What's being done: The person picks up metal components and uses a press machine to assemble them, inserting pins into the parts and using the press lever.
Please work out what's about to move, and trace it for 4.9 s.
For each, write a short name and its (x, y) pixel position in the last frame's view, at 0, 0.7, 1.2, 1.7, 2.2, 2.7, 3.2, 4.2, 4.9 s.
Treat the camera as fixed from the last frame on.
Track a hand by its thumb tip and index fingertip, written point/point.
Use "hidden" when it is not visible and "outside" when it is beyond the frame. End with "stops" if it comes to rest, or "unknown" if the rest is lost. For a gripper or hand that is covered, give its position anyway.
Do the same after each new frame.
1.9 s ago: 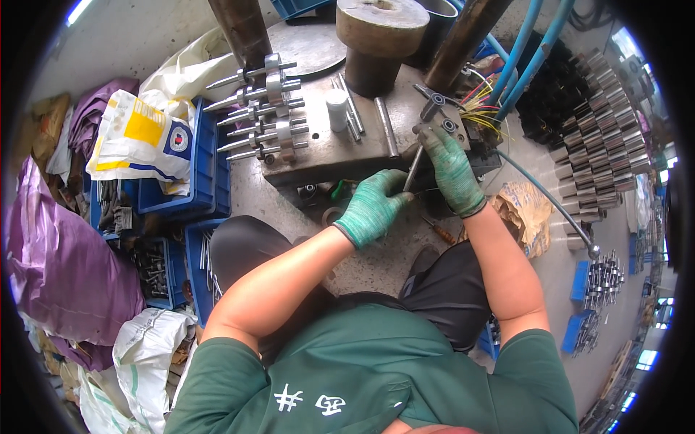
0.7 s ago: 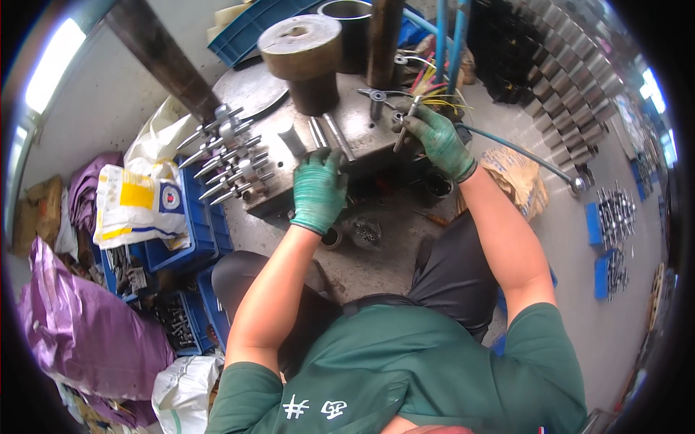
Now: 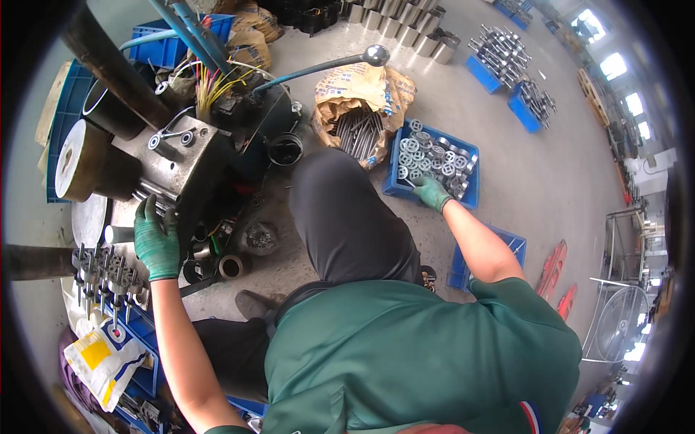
dark steel sleeve tube: (159, 189) (159, 189) (159, 189) (159, 189) (159, 189) (159, 189) (159, 189) (159, 189) (168, 178)
steel shaft pin: (412, 184) (470, 144) (455, 132) (446, 137) (457, 127) (384, 140) (204, 197) (231, 179) (231, 172)
round perforated metal rotor: hidden hidden hidden hidden hidden hidden (142, 200) (70, 134) (69, 150)
small ball bearing: hidden hidden hidden hidden hidden hidden (193, 189) (229, 178) (214, 166)
left hand: (165, 212)/(151, 197) (161, 203)/(151, 194) (160, 204)/(150, 195) (159, 205)/(149, 197) (171, 201)/(159, 194) (238, 211)/(229, 197) (237, 194)/(234, 176) (265, 189)/(269, 187) (234, 174)/(234, 168)
right hand: (413, 191)/(411, 185) (446, 150)/(444, 147) (442, 150)/(439, 148) (432, 154)/(434, 150) (433, 158)/(439, 152) (317, 125)/(309, 119) (157, 205)/(146, 169) (81, 133)/(76, 105) (84, 133)/(83, 109)

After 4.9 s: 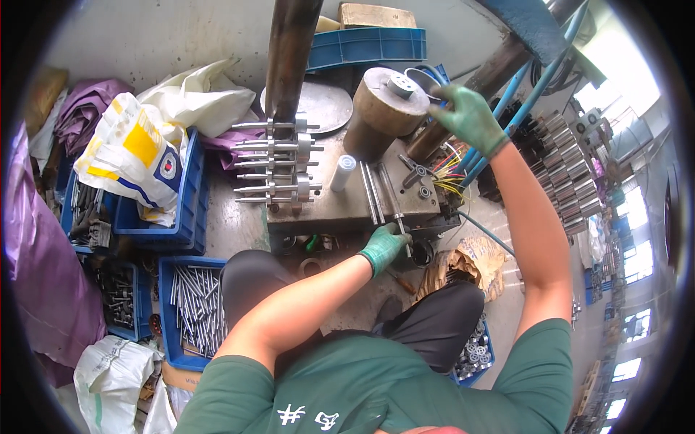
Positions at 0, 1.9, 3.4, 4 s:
press lever with ball knob: (491, 234) (499, 212) (480, 252) (504, 214)
dark steel sleeve tube: (389, 190) (393, 5) (404, 28) (403, 29)
steel shaft pin: (403, 232) (385, 71) hidden hidden
small ball bearing: (399, 216) (396, 43) (403, 49) (403, 51)
left hand: (404, 236)/(404, 232) (396, 55)/(398, 44) (409, 64)/(403, 65) (410, 65)/(406, 65)
right hand: (430, 108)/(436, 92) (544, 184)/(547, 178) (500, 298)/(502, 298) (559, 181)/(565, 169)

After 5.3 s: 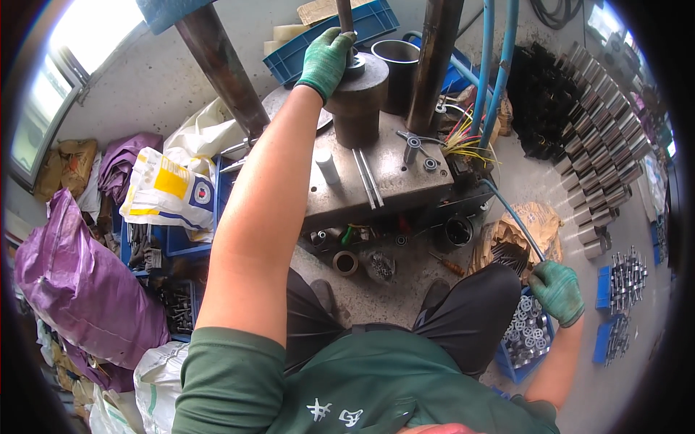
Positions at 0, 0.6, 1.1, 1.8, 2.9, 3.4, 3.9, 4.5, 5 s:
press lever with ball knob: (516, 218) (519, 214) (521, 208) (535, 151) (538, 180) (530, 194) (526, 199) (538, 208) (538, 208)
dark steel sleeve tube: (344, 14) (344, 15) (344, 16) (335, 5) (381, 178) stops
steel shaft pin: hidden hidden hidden hidden (402, 240) (323, 230) (253, 179) (247, 184) (247, 184)
round perforated metal rotor: (355, 65) (355, 65) (355, 65) (354, 65) (404, 241) (344, 243) (278, 171) (272, 177) (272, 177)
left hand: (354, 35)/(355, 37) (352, 39)/(354, 44) (351, 37)/(355, 37) (347, 39)/(350, 35) (391, 204)/(406, 217) (324, 207)/(337, 205) (244, 187)/(244, 182) (370, 206)/(369, 187) (374, 210)/(365, 191)
right hand: (534, 281)/(537, 279) (541, 271)/(538, 262) (555, 245)/(553, 233) (560, 82)/(562, 82) (577, 146)/(578, 141) (568, 186)/(570, 176) (557, 207)/(562, 196) (438, 168)/(435, 156) (416, 157)/(415, 138)

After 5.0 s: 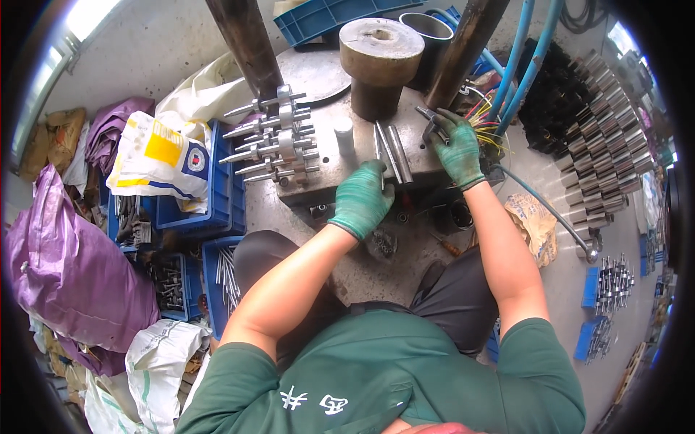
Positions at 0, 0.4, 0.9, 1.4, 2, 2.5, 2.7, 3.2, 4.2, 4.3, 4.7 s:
steel shaft pin: (379, 155) (388, 180) (421, 181) (423, 185) (425, 179) (500, 203) (521, 272) hidden hidden hidden hidden
small ball bearing: (449, 132) (449, 122) (428, 148) (431, 159) (424, 176) hidden hidden hidden hidden hidden hidden
left hand: (388, 187)/(379, 167) (384, 188)/(391, 183) (420, 218)/(417, 205) (420, 217)/(414, 201) (417, 213)/(415, 196) (400, 252)/(405, 239) (392, 266)/(397, 255) (370, 260)/(370, 252) (369, 265)/(366, 254) stops
right hand: (434, 136)/(436, 117) (445, 128)/(447, 116) (437, 155)/(424, 142) (439, 152)/(423, 148) (425, 169)/(411, 178) (503, 212)/(499, 203) (520, 277)/(520, 273) (524, 298)/(524, 295) (517, 289)/(519, 292) (516, 287)/(519, 290) (520, 290)/(521, 299)

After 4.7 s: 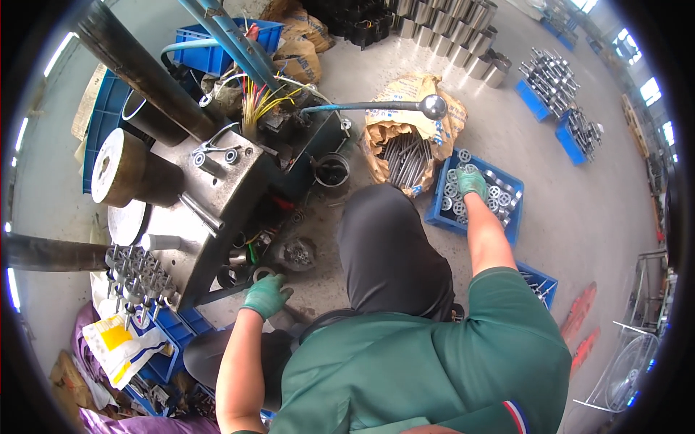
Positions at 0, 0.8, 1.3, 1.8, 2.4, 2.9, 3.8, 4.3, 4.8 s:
press lever with ball knob: (369, 105) (369, 105) (369, 105) (369, 105) (369, 105) (369, 105) (313, 62) (331, 79) (352, 124)
dark steel sleeve tube: (202, 210) (202, 210) (202, 210) (202, 210) (206, 205) (203, 205) (53, 157) (63, 115) (67, 110)
steel shaft pin: hidden hidden (276, 217) (272, 221) (264, 213) (260, 228) (94, 154) (101, 154) hidden
round perforated metal rotor: hidden (372, 184) (167, 236) (107, 161) (106, 158) (102, 165) stops
small ball bearing: hidden hidden (278, 220) (268, 217) (248, 205) (244, 215) (73, 158) (80, 139) (83, 135)
left hand: (292, 292)/(286, 282) (316, 275)/(312, 256) (297, 239)/(299, 226) (289, 225)/(294, 220) (263, 213)/(271, 206) (262, 227)/(264, 215) (82, 150)/(71, 152) (92, 141)/(82, 133) (94, 138)/(94, 139)
right hand: (458, 171)/(469, 175) (401, 202)/(367, 144) (184, 239)/(179, 195) (120, 164)/(115, 130) (111, 157)/(111, 126) (282, 125)/(262, 110) outside (306, 20)/(313, 7) (412, 175)/(406, 170)

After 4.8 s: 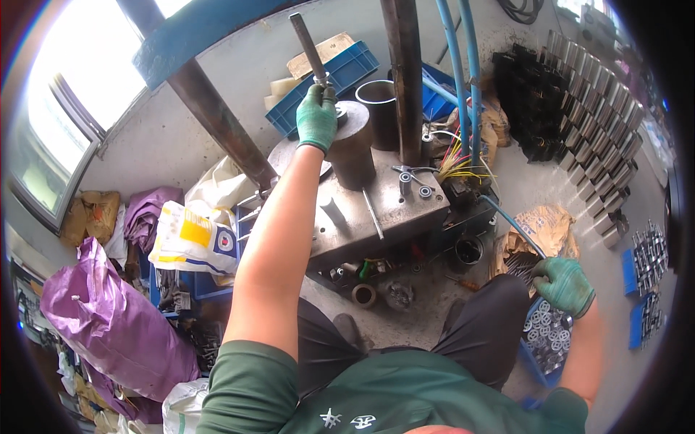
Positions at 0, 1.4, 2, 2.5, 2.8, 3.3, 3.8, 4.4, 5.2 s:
press lever with ball knob: (515, 225) (525, 175) (515, 226) (515, 223) (514, 225) (513, 220) (514, 219) (521, 160) (529, 180)
dark steel sleeve tube: (307, 46) (330, 61) (330, 64) (328, 65) (326, 64) (326, 67) (326, 66) (317, 63) (384, 210)
round perforated metal rotor: (340, 115) (340, 115) (340, 115) (340, 115) (340, 115) (340, 115) (340, 115) (338, 117) (415, 265)
left hand: (332, 90)/(329, 90) (340, 87)/(341, 89) (339, 89)/(338, 90) (340, 89)/(335, 89) (336, 86)/(332, 86) (334, 89)/(334, 90) (335, 90)/(335, 91) (331, 91)/(332, 88) (399, 231)/(413, 241)
right hand: (538, 281)/(535, 276) (559, 107)/(559, 97) (539, 285)/(539, 280) (544, 276)/(544, 273) (539, 280)/(543, 279) (546, 263)/(543, 257) (549, 261)/(543, 254) (532, 79)/(536, 75) (551, 124)/(553, 120)

